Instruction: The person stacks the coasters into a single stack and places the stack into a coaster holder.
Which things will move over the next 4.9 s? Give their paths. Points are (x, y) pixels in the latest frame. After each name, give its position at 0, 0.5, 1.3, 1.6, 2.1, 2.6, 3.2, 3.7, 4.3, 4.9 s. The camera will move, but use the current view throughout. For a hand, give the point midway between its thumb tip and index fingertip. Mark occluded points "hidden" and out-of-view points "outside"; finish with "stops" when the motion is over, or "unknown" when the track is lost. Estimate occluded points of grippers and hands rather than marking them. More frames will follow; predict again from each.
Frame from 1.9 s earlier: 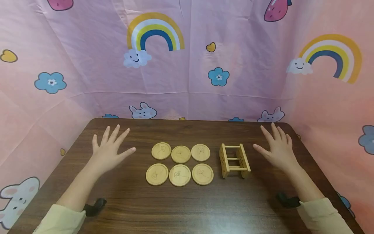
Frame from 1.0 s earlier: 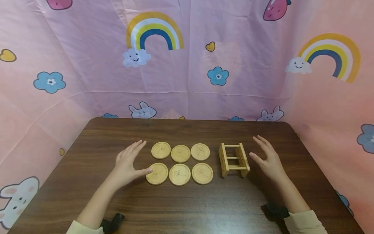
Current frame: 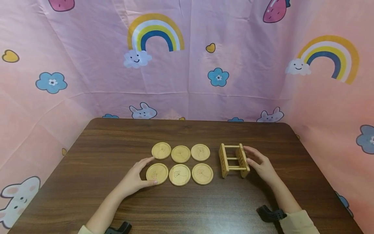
round bamboo coaster: (157, 174) (157, 174) (157, 174) (157, 174) (157, 173) (157, 171) (162, 172) (169, 174) (175, 174) (178, 174)
left hand: (151, 169) (153, 172) (153, 174) (153, 174) (153, 174) (153, 171) (159, 173) (166, 175) (172, 174) (174, 174)

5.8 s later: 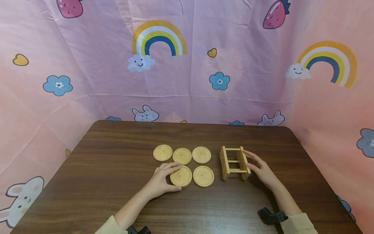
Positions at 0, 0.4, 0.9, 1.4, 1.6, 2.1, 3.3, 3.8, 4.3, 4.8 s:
left hand: (176, 177) (176, 175) (168, 163) (160, 155) (158, 153) (157, 151) (158, 153) (158, 153) (158, 151) (161, 153)

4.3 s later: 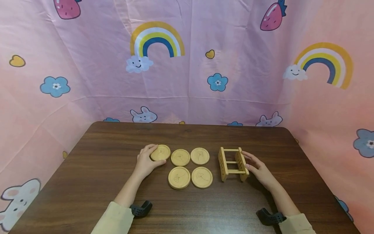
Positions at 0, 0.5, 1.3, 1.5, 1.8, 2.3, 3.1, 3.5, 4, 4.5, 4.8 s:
round bamboo coaster: (160, 153) (163, 155) (171, 170) (173, 172) (175, 173) (177, 176) (179, 177) (180, 177) (180, 177) (180, 177) hidden
left hand: (156, 152) (159, 155) (168, 170) (170, 171) (171, 173) (174, 176) (175, 177) (175, 177) (182, 176) (192, 176) (196, 176)

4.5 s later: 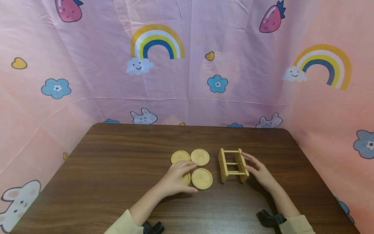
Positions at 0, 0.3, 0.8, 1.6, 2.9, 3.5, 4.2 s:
left hand: (192, 177) (196, 177) (199, 178) (198, 180) (200, 180) (200, 177) (193, 175)

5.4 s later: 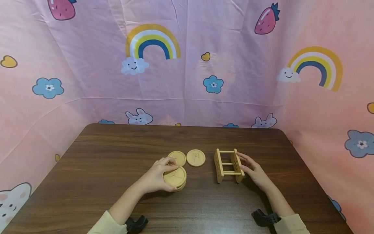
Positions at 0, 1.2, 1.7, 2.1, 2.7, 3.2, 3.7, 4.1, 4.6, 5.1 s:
round bamboo coaster: (177, 159) (177, 159) (177, 159) (177, 159) (177, 159) (176, 158) (175, 158) (173, 157) (171, 152) (168, 151)
left hand: (173, 177) (171, 174) (165, 162) (164, 157) (169, 159) (170, 159) (170, 158) (168, 157) (165, 152) (162, 151)

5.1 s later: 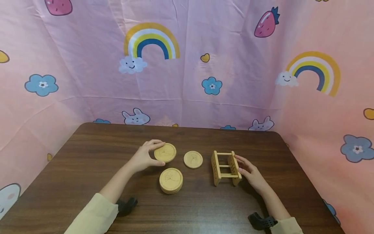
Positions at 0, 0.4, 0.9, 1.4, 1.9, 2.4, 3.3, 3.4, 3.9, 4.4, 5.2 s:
round bamboo coaster: (165, 153) (167, 159) (169, 167) (170, 173) (170, 178) stops
left hand: (159, 153) (161, 160) (164, 168) (165, 174) (165, 178) (166, 178) (174, 162) (180, 163) (197, 162) (197, 156) (193, 153)

